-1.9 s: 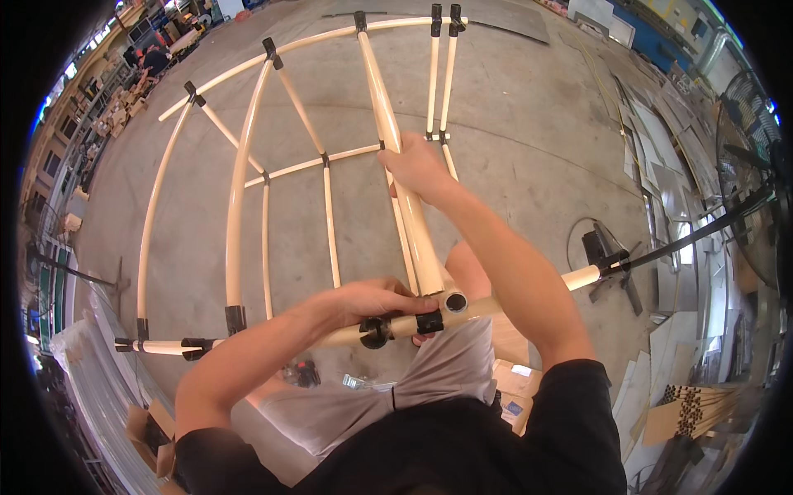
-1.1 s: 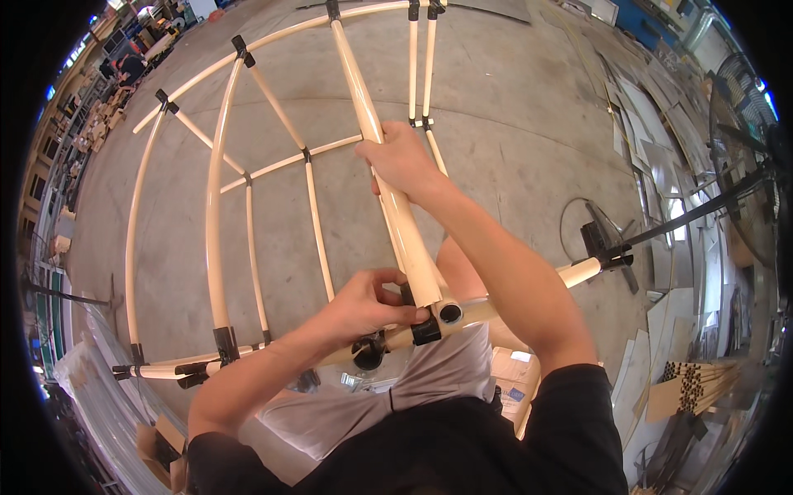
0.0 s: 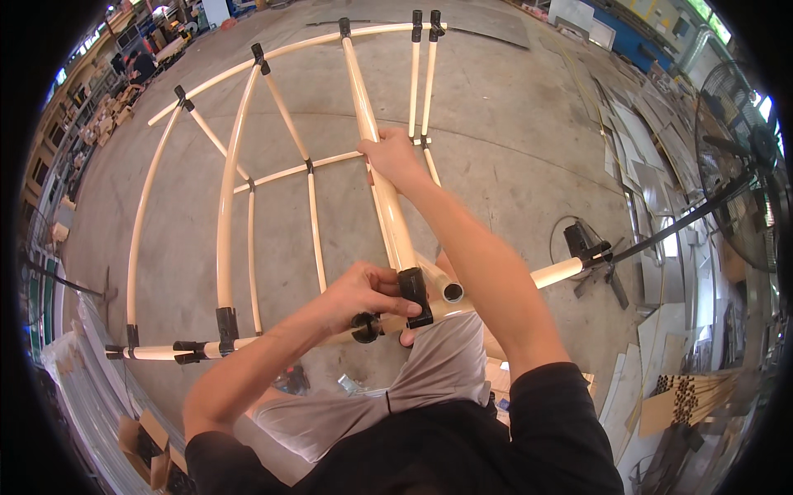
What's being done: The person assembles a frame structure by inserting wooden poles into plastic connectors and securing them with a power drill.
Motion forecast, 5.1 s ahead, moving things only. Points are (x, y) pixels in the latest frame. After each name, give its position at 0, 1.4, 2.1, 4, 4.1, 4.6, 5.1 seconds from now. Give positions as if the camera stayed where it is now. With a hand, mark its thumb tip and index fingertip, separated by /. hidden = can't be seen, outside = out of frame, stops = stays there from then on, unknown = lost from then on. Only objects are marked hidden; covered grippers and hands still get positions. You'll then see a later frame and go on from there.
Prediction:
beige pole: (442, 282) (448, 259) (561, 154) (560, 145) (559, 145) (548, 138) (543, 147)
left hand: (417, 313)/(425, 294) (405, 265)/(406, 270) (335, 262)/(349, 272) (573, 252)/(556, 248) (577, 254)/(556, 248) (567, 256)/(556, 253) (575, 258)/(563, 257)
right hand: (363, 146)/(369, 153) (422, 268)/(414, 256) (534, 148)/(536, 152) (522, 143)/(521, 146) (522, 144)/(522, 148) (522, 143)/(520, 147) (514, 146)/(511, 149)

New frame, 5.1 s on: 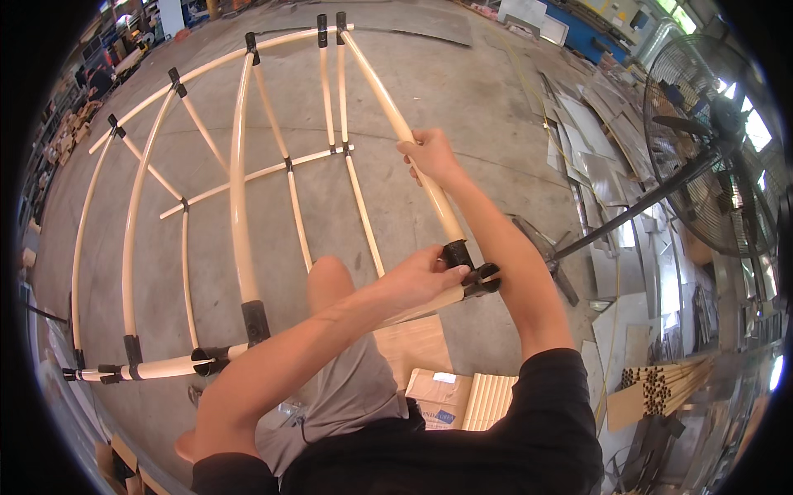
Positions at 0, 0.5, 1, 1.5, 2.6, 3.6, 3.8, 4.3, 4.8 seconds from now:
beige pole: (238, 179) (238, 179) (238, 179) (238, 179) (238, 179) (238, 179) (238, 179) (221, 192) (207, 189)
beige pole: (408, 141) (402, 137) (404, 137) (400, 137) (394, 124) stops
left hand: (470, 268)/(461, 265) (469, 269)/(460, 262) (467, 272)/(458, 263) (465, 272)/(459, 260) (483, 303)/(454, 283) (337, 394)/(335, 382) (254, 371)/(254, 367) (249, 300)/(276, 303) (248, 296)/(272, 292)
right hand: (402, 145)/(403, 148) (393, 141)/(396, 147) (399, 141)/(401, 147) (393, 144)/(396, 151) (418, 129)/(438, 125) (462, 224)/(462, 208) (419, 273)/(418, 258) (369, 284)/(365, 282) (363, 285)/(364, 281)

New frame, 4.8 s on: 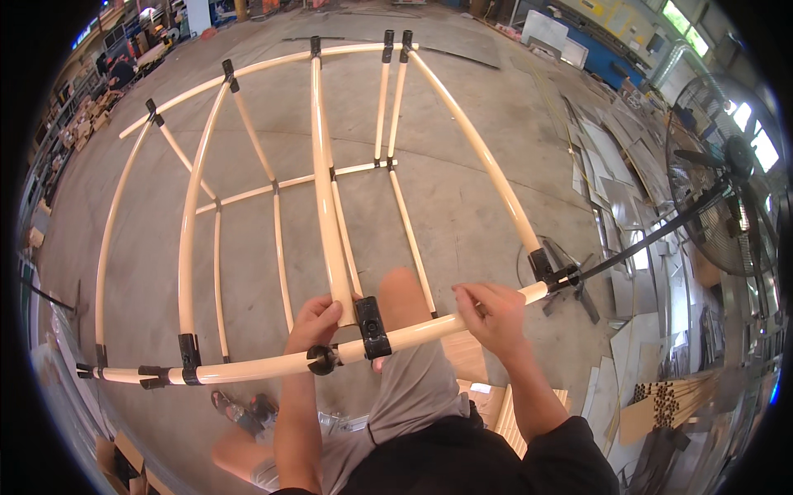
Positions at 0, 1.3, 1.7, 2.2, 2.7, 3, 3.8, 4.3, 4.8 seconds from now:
beige pole: (323, 188) (331, 181) (333, 186) (338, 181) stops
left hand: (335, 301)/(356, 299) (353, 261)/(374, 278) (347, 253)/(372, 273) (351, 246)/(374, 267) (353, 241)/(373, 262) (364, 242)/(379, 266) (360, 241)/(371, 266) (363, 241)/(370, 269) (370, 254)/(386, 277)
right hand: (461, 294)/(461, 289) (369, 335)/(384, 303) (368, 338)/(384, 307) (373, 335)/(385, 306) (371, 337)/(384, 306) (374, 335)/(385, 305) (372, 338)/(383, 308) (376, 336)/(385, 307) (383, 322)/(393, 298)

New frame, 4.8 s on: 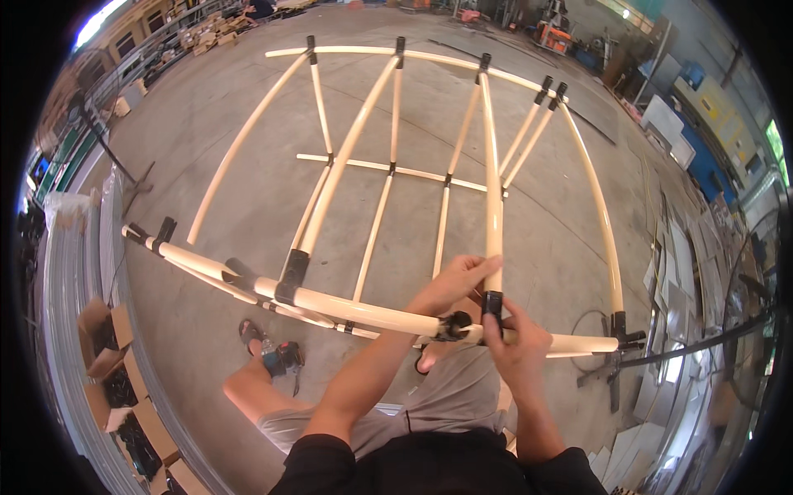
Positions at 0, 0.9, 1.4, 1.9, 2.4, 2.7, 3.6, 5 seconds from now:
beige pole: (233, 148) (233, 148) (233, 148) (233, 148) (233, 148) (233, 148) (205, 158) (212, 144)
left hand: (498, 258)/(498, 283) (318, 309)/(313, 287) (329, 269)/(315, 268) (322, 265)/(309, 272) (314, 260)/(299, 266) (322, 260)/(307, 268) (167, 256)/(160, 243) (192, 228)/(185, 236)
right hand: (489, 318)/(505, 301) (339, 200)/(368, 201) (309, 209)/(320, 224) (305, 171)/(310, 194) (318, 166)/(319, 189) (320, 183)/(328, 200) (209, 149)/(226, 146) (203, 162)/(206, 181)

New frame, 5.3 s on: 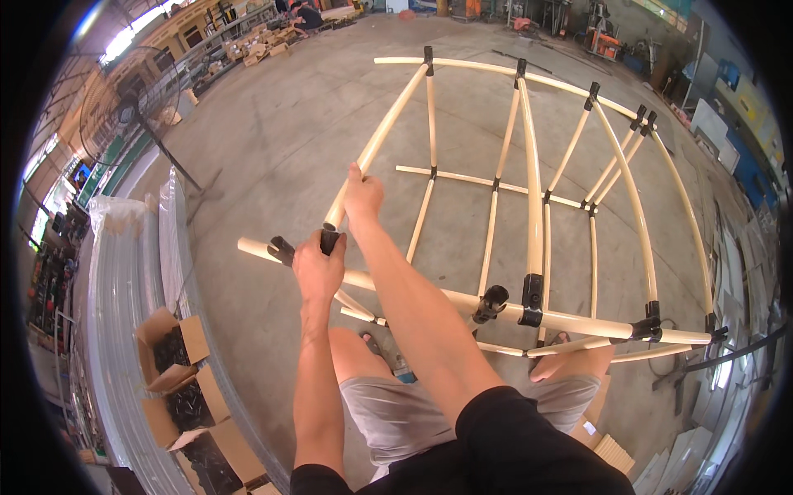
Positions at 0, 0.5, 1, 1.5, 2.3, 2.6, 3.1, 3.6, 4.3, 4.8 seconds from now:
beige pole: (689, 213) (689, 213) (689, 213) (689, 213) (689, 213) (689, 213) (688, 224) (693, 232) stops
beige pole: (372, 148) (373, 151) (393, 146) (357, 165) (374, 156) stops
teal and black cordless drill: (404, 371) (404, 371) (404, 371) (404, 371) (517, 406) (721, 413) (747, 373) (754, 333) (754, 325) (753, 319)
left hand: (343, 237)/(330, 247) (343, 235)/(329, 245) (364, 231)/(353, 233) (336, 226)/(317, 219) (361, 220)/(350, 203) (657, 319)/(661, 301) (698, 279)/(687, 286) (706, 298)/(700, 309) stops
right hand: (354, 165)/(351, 183) (347, 172)/(351, 190) (366, 189)/(373, 191) (418, 399)/(430, 392) (520, 434)/(536, 387) (702, 440)/(727, 400) (737, 373)/(740, 367) (739, 344)/(742, 340) stops

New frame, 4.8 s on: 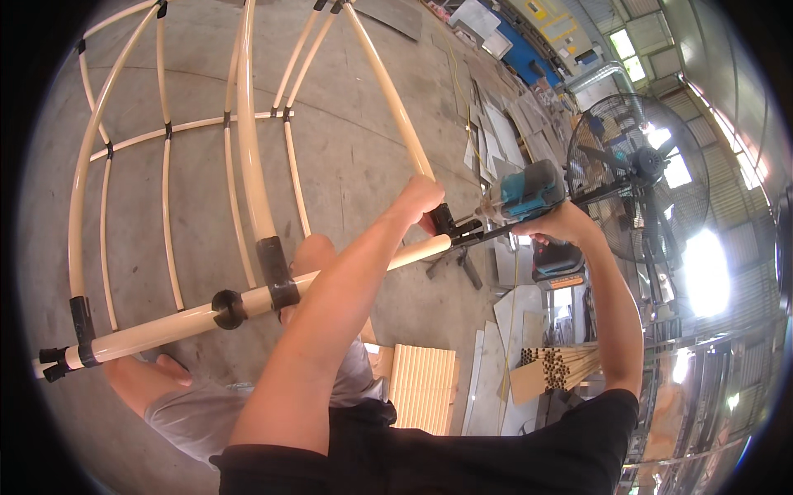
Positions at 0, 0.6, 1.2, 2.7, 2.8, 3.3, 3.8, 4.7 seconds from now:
beige pole: (247, 124) (247, 124) (247, 124) (235, 121) (236, 119) (240, 114) (235, 113) (161, 99)
beige pole: (395, 105) (395, 103) (386, 99) (367, 68) stops
teal and black cordless drill: (535, 208) (536, 207) (528, 190) (370, 240) (365, 230) (347, 223) (348, 229) (338, 201)
left hand: (440, 188)/(438, 198) (438, 191)/(435, 199) (439, 194)/(434, 198) (284, 197)/(290, 223) (285, 198)/(290, 225) (289, 194)/(289, 213) (291, 195)/(289, 217) (246, 205)/(235, 213)
right hand: (518, 235)/(528, 228) (517, 231)/(527, 225) (519, 223)/(524, 211) (383, 276)/(382, 221) (388, 271)/(375, 214) (393, 255)/(357, 200) (394, 255)/(361, 205) (401, 242)/(390, 180)

